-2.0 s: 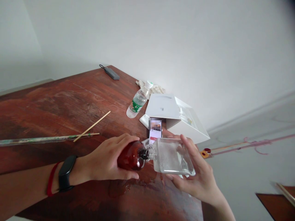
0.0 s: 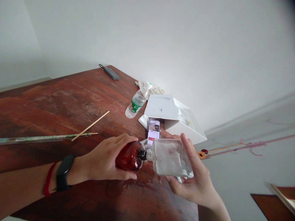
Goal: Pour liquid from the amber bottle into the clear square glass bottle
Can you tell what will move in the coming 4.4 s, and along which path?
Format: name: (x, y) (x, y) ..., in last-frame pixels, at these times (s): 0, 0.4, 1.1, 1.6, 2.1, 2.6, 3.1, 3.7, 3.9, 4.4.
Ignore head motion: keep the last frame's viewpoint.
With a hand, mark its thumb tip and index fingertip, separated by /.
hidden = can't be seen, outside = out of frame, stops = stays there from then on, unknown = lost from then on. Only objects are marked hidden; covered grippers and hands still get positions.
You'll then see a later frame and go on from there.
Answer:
clear square bottle: (171, 158) (171, 157) (168, 150) (167, 148) (166, 148) (167, 151) (169, 155) (168, 153) (168, 152) (165, 151)
left hand: (135, 179)/(137, 143) (135, 177)/(137, 144) (134, 173)/(136, 141) (134, 173)/(136, 140) (133, 173)/(136, 140) (134, 181)/(137, 143) (135, 187)/(138, 145) stops
right hand: (168, 168)/(183, 135) (167, 167)/(181, 133) (164, 162)/(175, 126) (167, 161)/(173, 124) (166, 161)/(171, 125) (168, 164)/(170, 125) (170, 166)/(172, 127) (169, 167)/(171, 123) (170, 166)/(171, 122) (171, 168)/(167, 120)

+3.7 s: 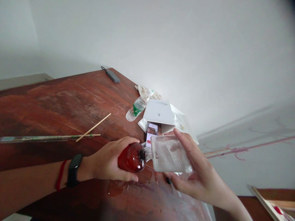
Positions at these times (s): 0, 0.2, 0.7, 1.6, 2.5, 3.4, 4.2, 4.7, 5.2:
amber round bottle: (132, 158) (132, 158) (132, 158) (131, 158) (131, 158) (129, 148) (124, 137) (125, 139) (126, 139)
clear square bottle: (169, 154) (169, 153) (167, 152) (165, 150) (169, 150) (154, 162) (153, 170) (149, 168) (147, 171)
left hand: (136, 185)/(140, 147) (137, 184)/(140, 147) (138, 185)/(140, 145) (137, 184)/(139, 145) (137, 184)/(139, 144) (133, 158)/(133, 132) (130, 145)/(126, 126) (131, 148)/(126, 128) (132, 151)/(128, 129)
right hand: (168, 167)/(173, 129) (169, 166)/(173, 129) (170, 167)/(171, 127) (172, 165)/(164, 124) (169, 166)/(171, 125) (155, 175)/(154, 150) (168, 189)/(144, 161) (161, 184)/(141, 163) (160, 187)/(138, 165)

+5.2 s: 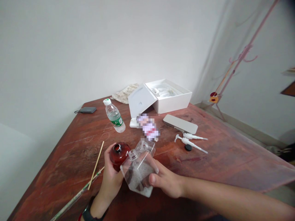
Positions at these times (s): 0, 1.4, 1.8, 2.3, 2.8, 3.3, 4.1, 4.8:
clear square bottle: (140, 173) (139, 181) (139, 181) (138, 182) (137, 183) (137, 184) (137, 186) (137, 188)
right hand: (149, 182)/(136, 171) (151, 193)/(135, 174) (152, 196)/(135, 173) (150, 200)/(134, 173) (150, 204)/(134, 174) (150, 204)/(134, 173) (149, 208)/(135, 175) (150, 211)/(134, 176)

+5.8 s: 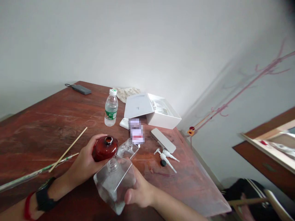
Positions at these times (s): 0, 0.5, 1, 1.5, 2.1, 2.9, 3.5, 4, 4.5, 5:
amber round bottle: (105, 150) (106, 151) (106, 151) (106, 151) (106, 151) (106, 151) (106, 152) (106, 151) (108, 157) (113, 170)
clear square bottle: (115, 184) (116, 183) (116, 182) (116, 182) (116, 182) (115, 182) (116, 183) (117, 181) (134, 162) (138, 145)
left hand: (114, 157)/(107, 138) (114, 159)/(108, 139) (114, 157)/(108, 138) (114, 157)/(108, 139) (114, 157)/(108, 139) (114, 159)/(108, 138) (114, 158)/(108, 139) (114, 159)/(108, 139) (118, 167)/(110, 142) (119, 197)/(122, 155)
right hand: (124, 211)/(112, 167) (124, 207)/(114, 170) (123, 208)/(115, 168) (122, 210)/(115, 168) (123, 208)/(114, 167) (123, 207)/(113, 168) (123, 209)/(114, 168) (123, 207)/(115, 167) (143, 180)/(131, 150) (142, 155)/(136, 142)

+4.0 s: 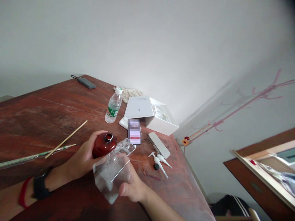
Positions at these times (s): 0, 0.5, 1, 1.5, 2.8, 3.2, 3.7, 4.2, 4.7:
amber round bottle: (105, 145) (106, 151) (110, 164) stops
clear square bottle: (112, 175) (131, 159) (136, 144) (133, 145) (134, 147) (132, 147) stops
left hand: (111, 153)/(108, 134) (114, 162)/(110, 137) (113, 190)/(120, 151) (111, 192)/(123, 151) (100, 127)/(90, 150) (101, 135)/(87, 158) (102, 130)/(83, 152) (111, 146)/(108, 147) (109, 143)/(96, 148)
right hand: (117, 199)/(111, 162) (138, 177)/(129, 148) (139, 154)/(135, 141) (134, 156)/(131, 138) (133, 160)/(133, 140) (132, 161)/(132, 141) (134, 159)/(131, 147) (135, 159)/(127, 140) (136, 158)/(123, 140)

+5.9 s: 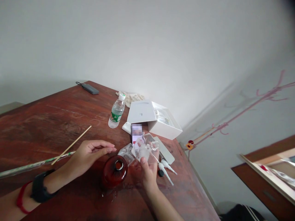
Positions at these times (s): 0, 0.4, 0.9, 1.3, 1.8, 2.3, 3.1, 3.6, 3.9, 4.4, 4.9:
clear square bottle: (146, 150) (147, 150) (144, 150) (142, 151) (136, 151) (130, 148) (125, 146) (122, 144) (119, 144) (117, 143) (113, 137)
left hand: (114, 150)/(114, 149) (115, 150)/(114, 150) (114, 152)/(104, 154) (111, 145)/(108, 158) (115, 152)/(120, 148) (113, 153)/(118, 136) (116, 152)/(120, 139) (114, 149)/(115, 133) (113, 146)/(116, 134) (110, 137)/(112, 132) (109, 135)/(107, 129)
right hand: (141, 158)/(151, 143) (142, 157)/(151, 144) (140, 158)/(146, 145) (137, 159)/(145, 144) (131, 159)/(140, 139) (126, 160)/(138, 141) (124, 163)/(136, 140) (125, 162)/(132, 142) (125, 163)/(130, 143) (125, 165)/(126, 144) (126, 162)/(127, 143)

